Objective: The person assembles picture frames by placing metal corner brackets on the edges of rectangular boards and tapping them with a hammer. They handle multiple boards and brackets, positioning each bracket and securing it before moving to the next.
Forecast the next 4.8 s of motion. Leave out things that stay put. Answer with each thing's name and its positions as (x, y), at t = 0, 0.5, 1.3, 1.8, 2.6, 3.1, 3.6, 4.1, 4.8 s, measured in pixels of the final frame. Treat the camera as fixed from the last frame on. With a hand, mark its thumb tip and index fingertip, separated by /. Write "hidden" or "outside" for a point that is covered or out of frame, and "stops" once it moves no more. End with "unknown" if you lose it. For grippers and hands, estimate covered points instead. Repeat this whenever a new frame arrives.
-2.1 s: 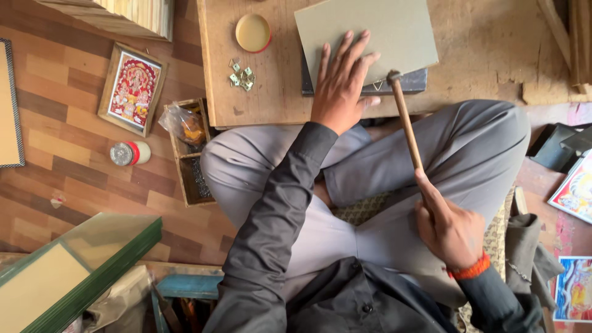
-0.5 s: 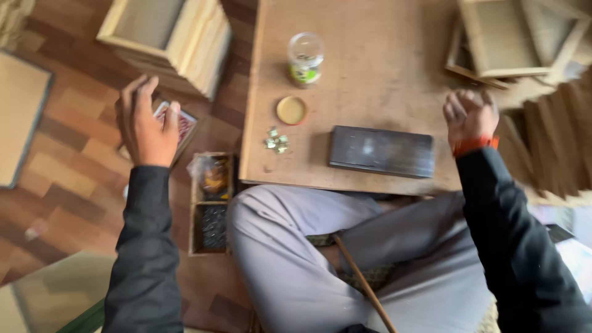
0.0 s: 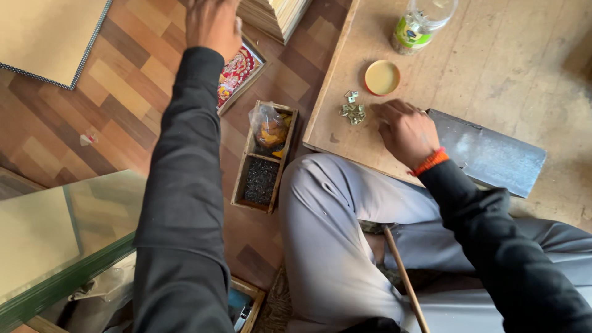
wooden frame with backing board: hidden hidden (383, 56) (399, 200) (460, 212) (474, 206) (476, 199) (479, 201) (481, 190)
small metal hanger bracket: hidden hidden hidden (496, 207) (512, 234) (509, 221) (505, 207) (490, 200) (494, 197)
left hand: (234, 17)/(234, 2) outside (288, 120)/(290, 98) (333, 211)/(342, 203) (425, 225)/(436, 215) (462, 209)/(459, 202) (470, 198)/(465, 189) (471, 196)/(467, 191) (477, 178)/(473, 177)
right hand: (381, 124)/(373, 110) (369, 112)/(374, 107) (399, 132)/(400, 128) (500, 210)/(501, 202) (522, 241)/(526, 226) (515, 224)/(515, 218) (508, 202)/(534, 208) (501, 200)/(499, 191) (521, 230)/(513, 203)

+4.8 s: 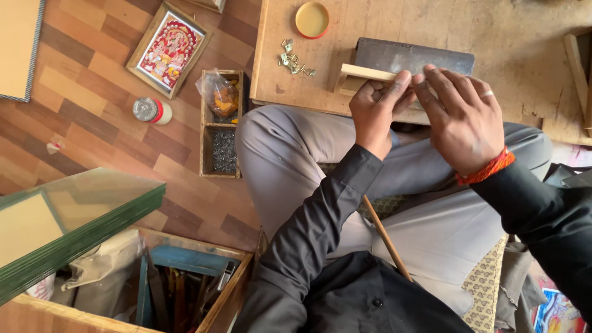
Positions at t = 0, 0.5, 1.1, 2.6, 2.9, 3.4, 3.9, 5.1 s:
wooden-handled hammer: (381, 229) (381, 229) (381, 229) (381, 229) (381, 229) (396, 202) (488, 144) (479, 148)
wooden frame with backing board: (405, 85) (409, 84) (411, 85) (429, 51) stops
left hand: (401, 76)/(400, 78) (402, 81)/(402, 84) (412, 88)/(404, 82) (210, 129)/(211, 125) (339, 90)/(341, 80) (422, 84)/(425, 80) (419, 93)/(417, 91) (406, 85)/(431, 64)
right hand: (436, 105)/(421, 79) (441, 103)/(425, 84) (444, 96)/(427, 79) (421, 103)/(440, 106) (422, 107)/(438, 109) (386, 245)/(386, 201) (466, 196)/(484, 169) (466, 198)/(488, 175)

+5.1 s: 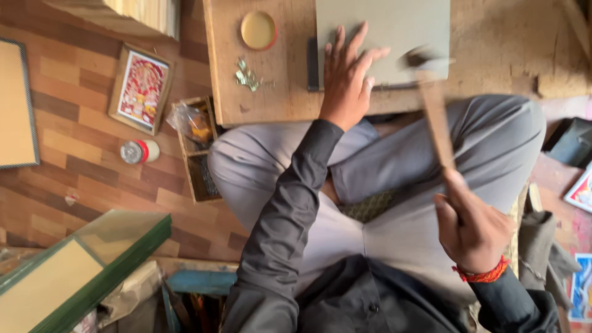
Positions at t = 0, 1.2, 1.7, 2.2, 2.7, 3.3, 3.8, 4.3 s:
wooden-handled hammer: (441, 141) (367, 216) stops
wooden frame with backing board: (384, 39) outside hidden hidden hidden hidden hidden hidden
wooden frame with backing board: hidden outside outside (107, 6) (79, 44) (302, 155) (313, 139) (287, 116)
small metal hanger bracket: hidden hidden hidden (266, 78) (320, 100) (405, 135) (371, 118) (332, 100)
left hand: (366, 76)/(384, 50) (325, 48)/outside outside (121, 18)/(112, 9) (95, 97)/(91, 80) (243, 150)/(272, 132) (327, 143)/(329, 139) (328, 104)/(329, 100)
right hand: (440, 194)/(453, 171) (494, 25)/(500, 26) outside (268, 79)/(267, 73) (291, 83)/(283, 72) (418, 133)/(410, 131) (424, 117)/(430, 108) (340, 95)/(337, 83)

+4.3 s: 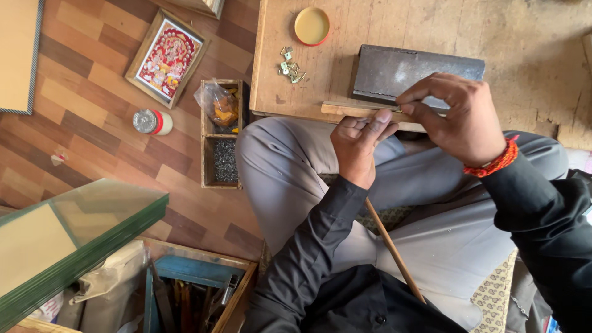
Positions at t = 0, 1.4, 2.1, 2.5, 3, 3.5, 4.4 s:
wooden frame with backing board: (384, 114) (362, 105) (361, 103) (391, 101) (441, 74) (446, 63) (447, 65)
small metal hanger bracket: (396, 109) (396, 99) (399, 89) (401, 83) (433, 106) (422, 118) (421, 117)
left hand: (383, 114)/(382, 110) (387, 105)/(390, 103) (387, 97)/(392, 96) (253, 140)/(247, 126) (231, 163)/(231, 161) (225, 161)/(225, 160) (418, 97)/(421, 92)
right hand: (405, 106)/(406, 95) (408, 99)/(399, 89) (400, 111)/(393, 98) (434, 99)/(433, 80) (467, 99)/(462, 96) (422, 120)/(445, 103) (422, 120)/(444, 104)

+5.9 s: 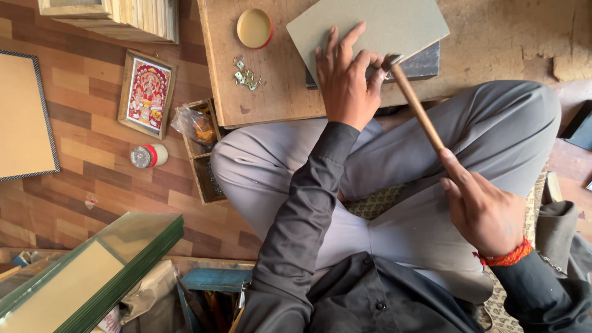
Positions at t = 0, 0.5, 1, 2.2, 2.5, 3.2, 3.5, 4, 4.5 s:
wooden-handled hammer: (435, 141) (481, 151) (430, 135) (398, 203) stops
wooden frame with backing board: (368, 32) (367, 35) (368, 26) (397, 15) outside hidden hidden hidden hidden
wooden frame with backing board: (74, 6) (74, 6) (74, 6) (74, 6) (74, 6) (54, 21) (46, 27) (89, 85) (259, 185)
left hand: (385, 69)/(377, 68) (373, 69)/(377, 58) (368, 72)/(381, 45) (324, 55)/(309, 24) (200, 44)/(191, 31) (117, 32)/(111, 28) (113, 29)/(96, 16) (118, 122)/(127, 102) (255, 164)/(266, 151)
right hand: (449, 185)/(452, 155) (461, 183)/(467, 158) (450, 185)/(453, 161) (413, 101)/(408, 86) outside (254, 74)/(251, 66) (253, 77)/(256, 69) (291, 76)/(292, 68) (442, 130)/(440, 123)

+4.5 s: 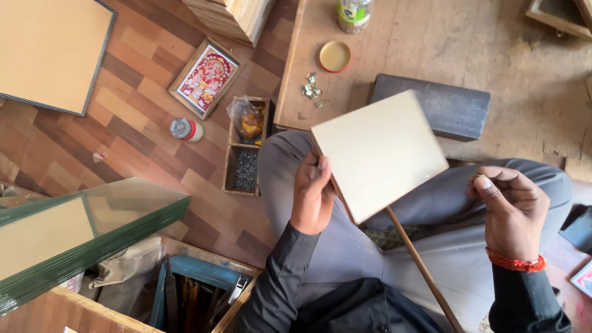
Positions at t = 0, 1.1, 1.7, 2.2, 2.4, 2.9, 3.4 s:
wooden frame with backing board: (379, 155) (418, 125) (406, 121) (407, 120) (405, 117) (421, 130) (458, 94)
small metal hanger bracket: (475, 178) (429, 126) hidden hidden hidden (429, 130) (462, 120)
left hand: (325, 157)/(334, 151) (409, 126)/(405, 126) (411, 121)/(407, 124) (411, 121)/(406, 125) (411, 118)/(407, 122) (410, 126)/(407, 129) (249, 165)/(248, 163)
right hand: (483, 181)/(482, 176) (444, 125)/(446, 116) (441, 114)/(439, 107) (446, 112)/(442, 108) (427, 125)/(420, 114) (448, 151)/(460, 114) (498, 121)/(503, 111)

